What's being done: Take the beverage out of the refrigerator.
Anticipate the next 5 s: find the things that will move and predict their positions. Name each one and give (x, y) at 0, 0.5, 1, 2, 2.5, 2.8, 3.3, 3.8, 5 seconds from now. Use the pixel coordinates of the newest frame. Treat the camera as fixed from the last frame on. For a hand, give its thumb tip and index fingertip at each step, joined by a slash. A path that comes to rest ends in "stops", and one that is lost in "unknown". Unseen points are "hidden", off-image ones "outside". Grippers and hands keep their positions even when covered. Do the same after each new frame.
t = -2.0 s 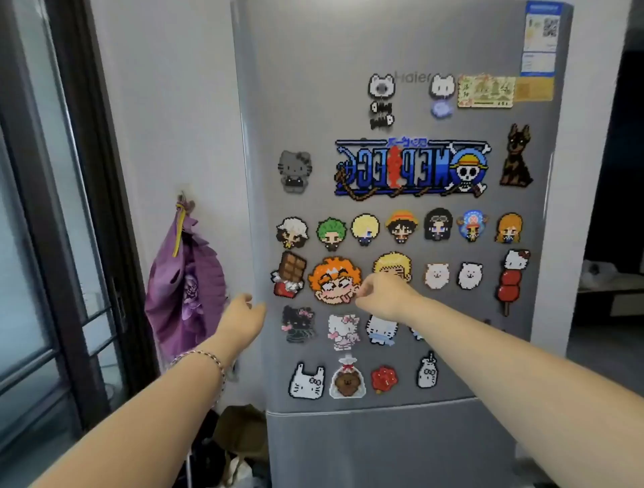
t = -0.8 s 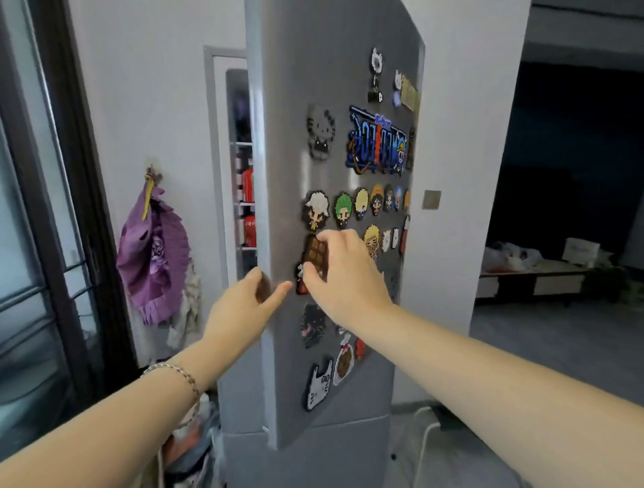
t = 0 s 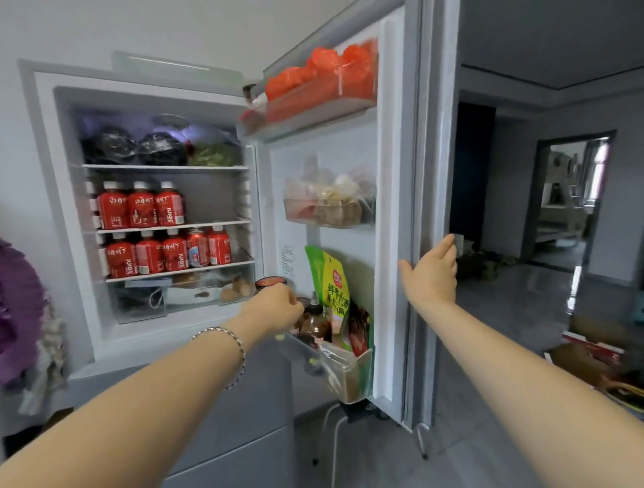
gray refrigerator door with magnets: (347, 216) (373, 217) stops
red and blue cola can: (197, 249) (197, 249) (197, 249) (203, 250) (203, 249) (204, 250) (212, 253) stops
left hand: (294, 304)/(290, 319) (246, 287)/(246, 293) (170, 263)/(163, 254) (190, 248)/(170, 239) (192, 245)/(173, 238) (191, 247)/(176, 238) (198, 245)/(181, 236) (194, 246)/(181, 234) (195, 252)/(193, 251)
right hand: (403, 258)/(453, 235) (290, 276)/(282, 273) (202, 262)/(204, 258) (192, 246)/(211, 236) (187, 244)/(212, 235) (194, 242)/(210, 237) (206, 245)/(212, 236) stops

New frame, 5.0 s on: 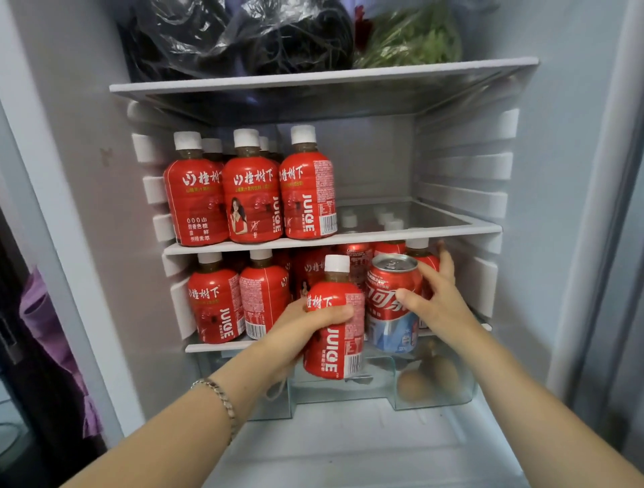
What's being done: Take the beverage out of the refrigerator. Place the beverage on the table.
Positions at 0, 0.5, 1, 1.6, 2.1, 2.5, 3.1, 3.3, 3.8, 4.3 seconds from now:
red and blue cola can: (392, 304) (426, 304) (470, 293) (472, 308) (435, 404) outside hidden hidden hidden hidden
red juice bottle with white cap: (334, 322) (369, 303) (390, 303) (401, 298) (348, 384) outside hidden hidden hidden hidden
red juice bottle with white cap: (421, 280) (430, 264) (425, 271) (431, 273) (389, 357) outside hidden hidden hidden hidden
left hand: (364, 325)/(351, 303) (365, 308)/(390, 304) (391, 303)/(412, 300) (411, 297)/(424, 298) (363, 379)/(386, 357) outside unknown
right hand: (390, 302)/(388, 262) (431, 290)/(407, 270) (525, 293)/(457, 281) (513, 285)/(446, 289) (437, 346)/(394, 354) outside/(313, 475) unknown

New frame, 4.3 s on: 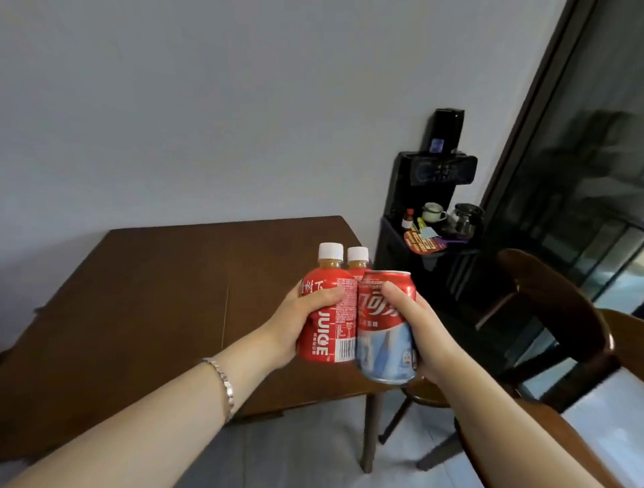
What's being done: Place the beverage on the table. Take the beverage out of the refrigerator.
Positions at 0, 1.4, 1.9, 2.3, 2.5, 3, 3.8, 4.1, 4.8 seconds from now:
red and blue cola can: (386, 326) (285, 260) (285, 265) (285, 257) stops
red juice bottle with white cap: (328, 308) (261, 254) (260, 260) (262, 253) stops
red juice bottle with white cap: (358, 280) (275, 238) stops
left hand: (346, 295)/(341, 280) (266, 261)/(264, 239) (262, 265)/(250, 260) (275, 247)/(274, 256) (325, 256)/(325, 262) outside unknown
right hand: (369, 284)/(366, 281) (267, 242)/(277, 239) (271, 260)/(283, 242) (296, 266)/(307, 262) (341, 293)/(353, 288) outside unknown

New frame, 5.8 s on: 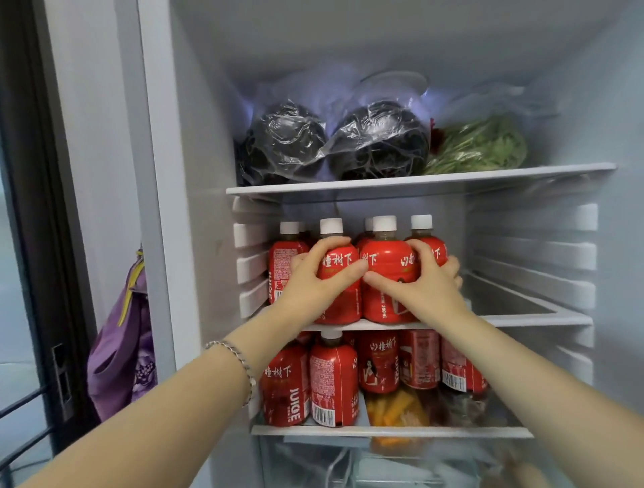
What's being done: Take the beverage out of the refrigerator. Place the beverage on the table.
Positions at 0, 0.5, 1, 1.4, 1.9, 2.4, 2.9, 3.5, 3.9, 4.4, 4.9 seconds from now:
red juice bottle with white cap: (335, 276) (365, 265) (370, 264) (369, 282) hidden hidden hidden hidden hidden hidden hidden
red juice bottle with white cap: (388, 274) (412, 280) (414, 283) (422, 315) hidden hidden hidden hidden hidden hidden hidden
red juice bottle with white cap: (426, 262) (430, 257) (434, 252) (460, 268) hidden hidden hidden hidden hidden hidden hidden
left hand: (378, 264)/(362, 238) (409, 291)/(381, 239) (427, 292)/(398, 251) (422, 340)/(392, 264) unknown
right hand: (364, 276)/(400, 239) (406, 290)/(408, 239) (402, 318)/(398, 272) (406, 343)/(385, 281) unknown

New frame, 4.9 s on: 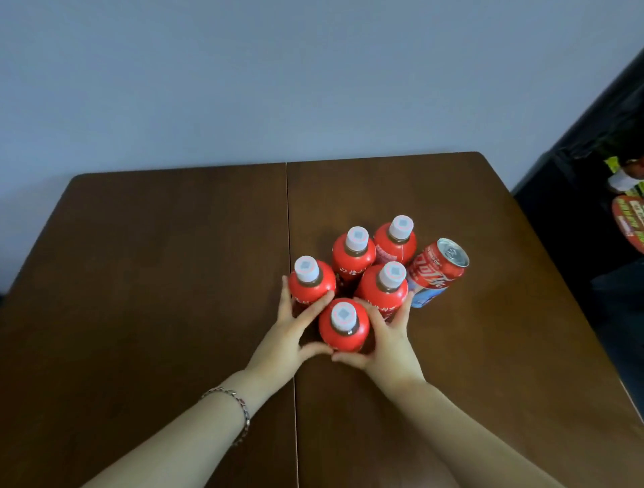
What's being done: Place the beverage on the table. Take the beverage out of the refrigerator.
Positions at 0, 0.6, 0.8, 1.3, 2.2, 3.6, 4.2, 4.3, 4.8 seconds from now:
red and blue cola can: (435, 272) (461, 274) (463, 282) (431, 274) (432, 284) stops
left hand: (334, 348)/(337, 289) (353, 305)/(326, 253) (386, 299)/(365, 238) (374, 298)/(361, 253) outside unknown
right hand: (326, 361)/(344, 300) (439, 289)/(485, 282) (449, 256)/(488, 289) (399, 290)/(444, 259) outside unknown

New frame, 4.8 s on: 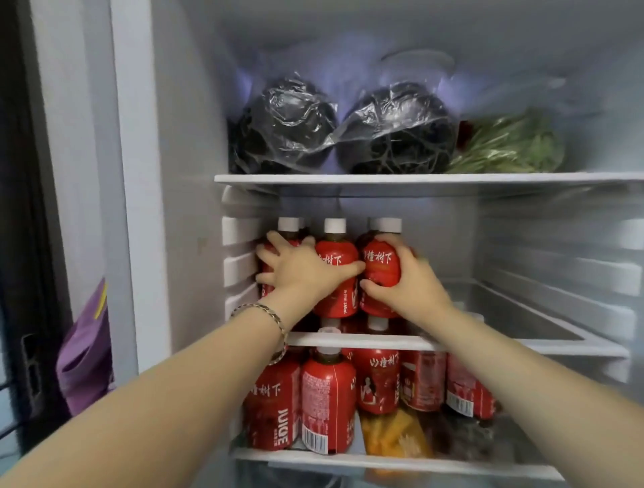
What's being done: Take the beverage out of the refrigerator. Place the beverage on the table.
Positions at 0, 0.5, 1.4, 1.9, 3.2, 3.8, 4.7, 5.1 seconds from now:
red juice bottle with white cap: (286, 264) (322, 269) (257, 299) hidden hidden hidden hidden hidden
red juice bottle with white cap: (336, 271) (363, 283) (335, 333) hidden hidden hidden hidden hidden
red juice bottle with white cap: (384, 270) (403, 273) (420, 302) outside hidden hidden hidden hidden
left hand: (365, 263)/(313, 237) (397, 286)/(360, 247) (394, 355)/(323, 273) unknown
right hand: (358, 283)/(371, 234) (385, 270)/(385, 235) (387, 308)/(393, 261) outside unknown

